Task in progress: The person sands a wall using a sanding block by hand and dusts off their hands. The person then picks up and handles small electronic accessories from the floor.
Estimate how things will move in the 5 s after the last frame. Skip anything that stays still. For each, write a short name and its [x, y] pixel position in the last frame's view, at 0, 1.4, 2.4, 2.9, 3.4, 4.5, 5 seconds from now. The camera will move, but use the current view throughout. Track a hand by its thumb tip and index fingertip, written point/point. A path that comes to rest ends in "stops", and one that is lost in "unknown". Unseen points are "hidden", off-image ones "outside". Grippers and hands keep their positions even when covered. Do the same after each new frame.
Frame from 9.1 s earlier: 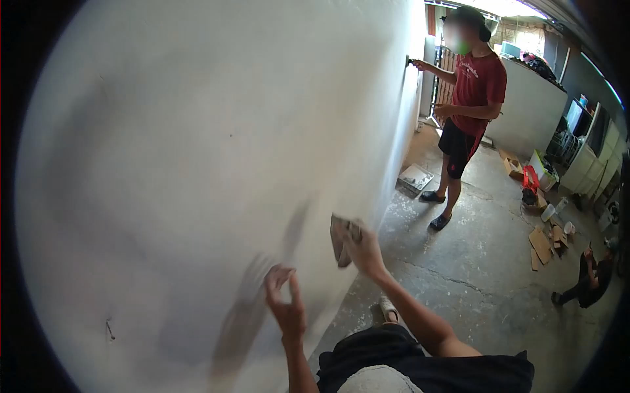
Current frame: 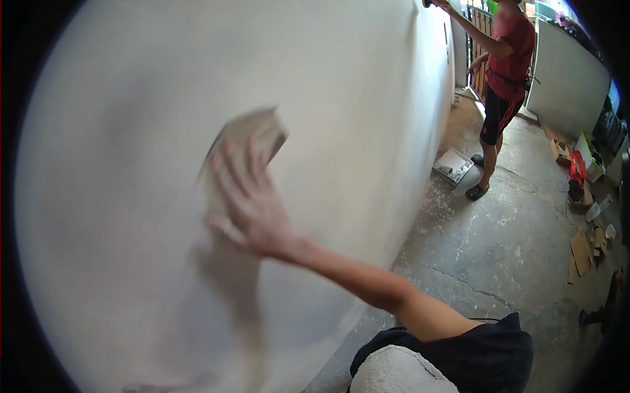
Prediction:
worn gray-brown sanding block: [246, 142] [285, 346] [421, 243] [394, 264] [418, 269] [290, 86] [271, 40]
left hand: outside [289, 374]/[258, 345] [372, 287]/[339, 278] [377, 274]/[358, 259] [410, 260]/[407, 254] [134, 344]/[126, 326] [171, 364]/[169, 340]
right hand: [208, 220]/[219, 155] [297, 328]/[297, 319] [420, 249]/[415, 236] [399, 261]/[387, 257] [406, 295]/[406, 261] [263, 113]/[274, 71] [255, 63]/[260, 30]

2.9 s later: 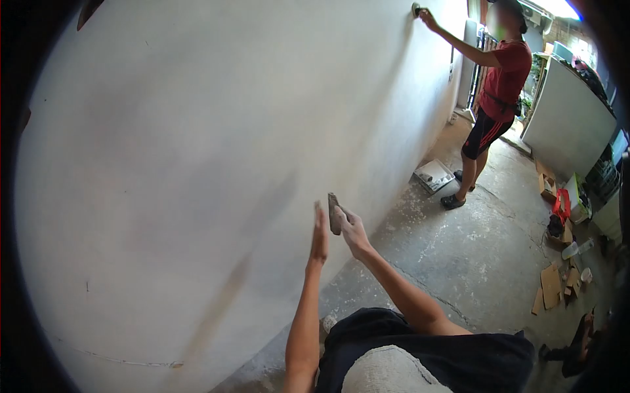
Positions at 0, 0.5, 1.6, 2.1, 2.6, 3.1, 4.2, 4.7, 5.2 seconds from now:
worn gray-brown sanding block: [334, 213] [350, 216] [277, 61] [272, 32] [286, 40] [277, 42] [229, 50] [218, 29] [282, 35]
left hand: [315, 213]/[307, 205] [340, 199]/[341, 200] [117, 203]/[116, 194] [138, 221]/[144, 209] [134, 194]/[105, 195] [134, 182]/[109, 173] [132, 180]/[110, 172] [133, 177]/[111, 168] [131, 173]/[111, 163]
right hand: [337, 209]/[330, 208] [335, 234]/[344, 212] [257, 75]/[270, 50] [259, 44]/[267, 24] [270, 53]/[278, 32] [259, 62]/[265, 37] [211, 77]/[213, 48] [201, 53]/[206, 23] [264, 44]/[276, 25]

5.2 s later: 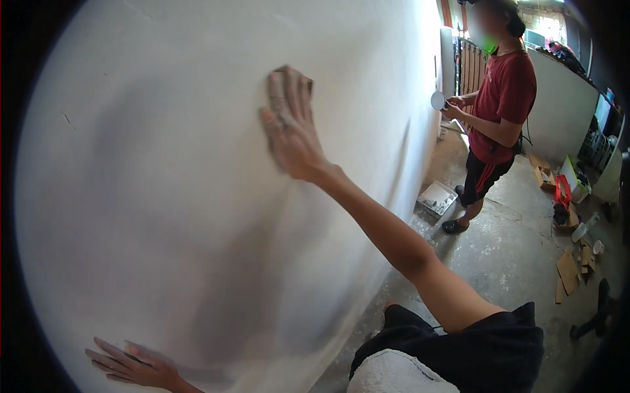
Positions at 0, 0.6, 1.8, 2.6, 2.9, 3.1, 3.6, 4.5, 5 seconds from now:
worn gray-brown sanding block: [290, 92] [303, 165] [348, 157] [345, 161] [350, 158] [331, 163] [326, 144] [325, 247] [323, 248]
right hand: [264, 112]/[275, 75] [289, 186]/[301, 146] [377, 138]/[342, 133] [372, 143]/[339, 132] [351, 157]/[341, 136] [320, 183]/[329, 147] [304, 168]/[317, 132] [309, 267]/[314, 237] [318, 263]/[317, 237]

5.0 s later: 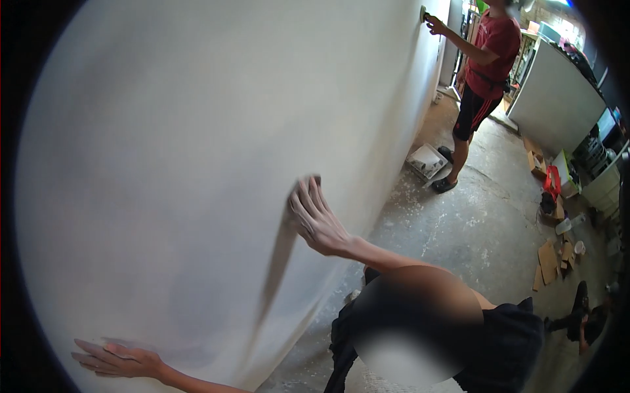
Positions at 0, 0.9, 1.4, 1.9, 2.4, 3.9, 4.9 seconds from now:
worn gray-brown sanding block: [305, 196] [402, 144] [293, 69] [260, 42] [269, 41] [469, 340] outside
right hand: [298, 214]/[299, 183] [400, 137]/[387, 133] [291, 100]/[295, 46] [222, 93]/[241, 40] [235, 101]/[239, 43] [472, 329]/[472, 337] outside/[353, 392]

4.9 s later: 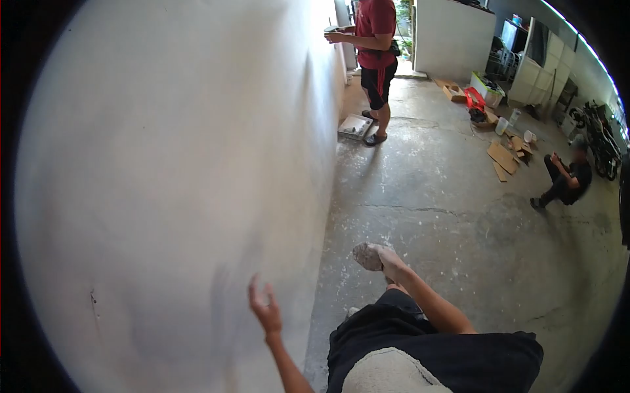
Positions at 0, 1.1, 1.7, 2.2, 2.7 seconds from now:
worn gray-brown sanding block: [367, 256] [370, 253] [332, 198] [340, 149] [334, 137]
left hand: [267, 284]/[253, 273] [294, 194]/[270, 161] unknown
right hand: [371, 247]/[361, 250] [373, 243]/[365, 246] [338, 187]/[328, 192] [343, 140]/[335, 145] [336, 129]/[330, 134]

